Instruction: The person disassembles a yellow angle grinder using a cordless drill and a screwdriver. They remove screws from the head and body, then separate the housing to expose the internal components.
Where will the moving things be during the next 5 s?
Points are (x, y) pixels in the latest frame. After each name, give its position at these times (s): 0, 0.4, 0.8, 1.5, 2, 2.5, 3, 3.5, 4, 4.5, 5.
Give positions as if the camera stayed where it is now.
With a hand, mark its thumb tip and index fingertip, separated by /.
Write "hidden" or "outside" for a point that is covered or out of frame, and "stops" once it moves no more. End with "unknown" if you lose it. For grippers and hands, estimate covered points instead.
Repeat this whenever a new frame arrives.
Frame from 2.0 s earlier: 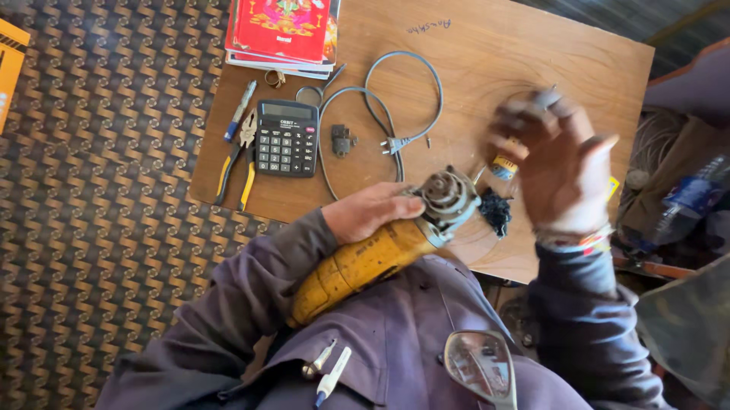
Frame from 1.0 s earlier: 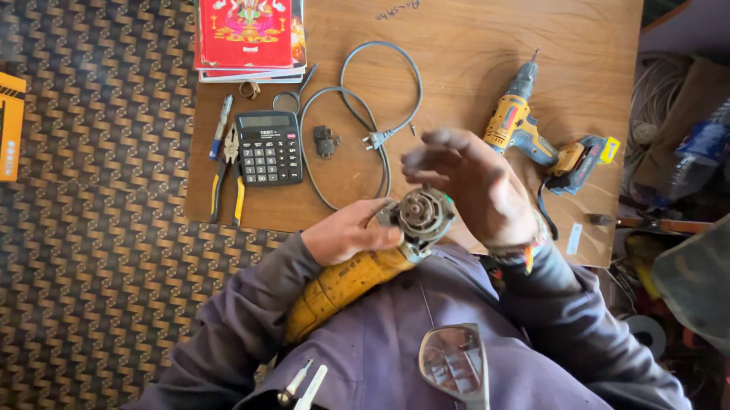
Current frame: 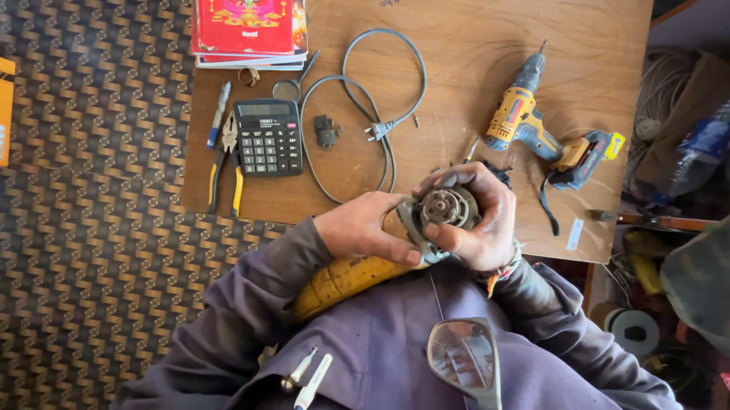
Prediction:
yellow angle grinder body: (354, 277) (355, 275) (362, 265) (362, 263) (363, 265) (363, 269) (360, 267) (355, 266) (358, 261) stops
grey metal grinder gear head: (445, 212) (490, 185) (473, 182) (425, 175) (427, 179) (427, 181) (423, 180) (455, 109) (460, 115) (447, 118) (447, 118)
left hand: (412, 263)/(423, 231) (408, 261)/(420, 224) (415, 207)/(436, 214) (415, 204)/(422, 171) (415, 205)/(422, 175) (410, 208)/(418, 179) (408, 206)/(422, 171) (407, 230)/(416, 217) (402, 226)/(410, 199) (403, 221)/(414, 186) (400, 226)/(409, 162)
right hand: (432, 226)/(443, 185) (504, 184)/(497, 155) (519, 135)/(470, 135) (463, 147)/(439, 130) (464, 161)/(457, 137) (476, 159)/(465, 127) (475, 152)/(462, 131) (479, 120)/(473, 115) (462, 131)/(473, 125) (448, 158)/(455, 142) (416, 226)/(411, 207)

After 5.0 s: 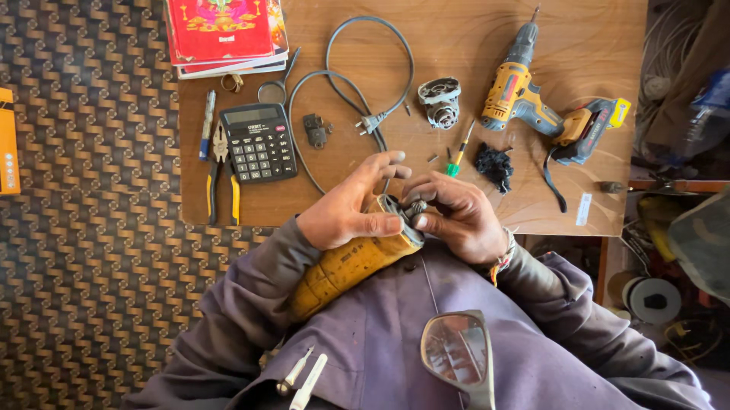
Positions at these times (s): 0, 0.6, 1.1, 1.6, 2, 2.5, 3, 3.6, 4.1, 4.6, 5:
yellow angle grinder body: (356, 261) (361, 267) (367, 268) (366, 265) (332, 217) (309, 192) (315, 200) (307, 194) (292, 188) (294, 178) (304, 203)
green-handled screwdriver: (454, 166) (454, 166) (454, 166) (449, 184) (467, 171) (418, 240) (419, 253) (397, 248) (364, 236) (350, 222) (426, 207)
left hand: (397, 226)/(401, 155) (395, 232)/(403, 176) (386, 307)/(411, 214) (390, 311)/(396, 203) (373, 240)/(330, 151) (353, 200)/(287, 124) (357, 208)/(293, 136) (344, 192)/(279, 144) (324, 180)/(253, 138) (333, 180)/(267, 130) (331, 239)/(300, 135)
right hand: (413, 223)/(407, 203) (415, 227)/(412, 208) (451, 185)/(453, 163) (439, 180)/(456, 165) (481, 182)/(468, 150) (455, 265)/(427, 228) (459, 269)/(422, 231) (428, 258)/(406, 220) (400, 244)/(378, 209) (388, 231)/(370, 196) (448, 238)/(440, 190)

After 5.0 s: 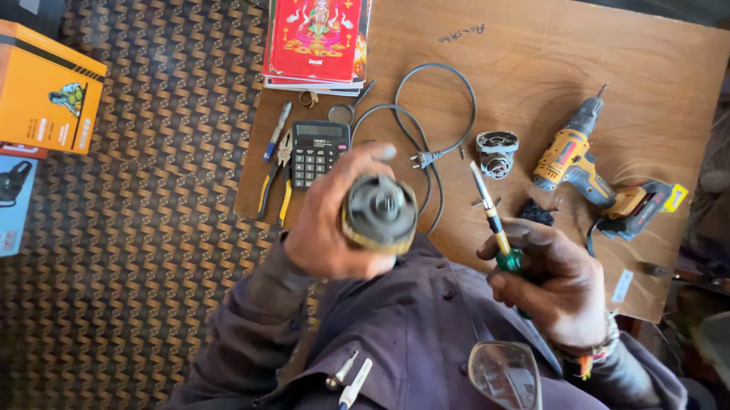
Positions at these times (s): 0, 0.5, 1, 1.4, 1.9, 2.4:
yellow angle grinder body: (374, 222) (384, 275) (395, 299) (406, 288) (414, 229) (415, 221)
green-handled screwdriver: (505, 251) (483, 271) (478, 279) (495, 271) (478, 275) (469, 270)
left hand: (390, 259)/(386, 162) (374, 322)/(417, 201) (373, 342)/(454, 237) (394, 327)/(452, 236) (433, 256)/(396, 156) (432, 247)/(389, 149)
right hand: (495, 284)/(495, 237) (513, 308)/(496, 261) (505, 307)/(482, 266) (513, 299)/(498, 259) (489, 303)/(474, 261) (480, 297)/(463, 254)

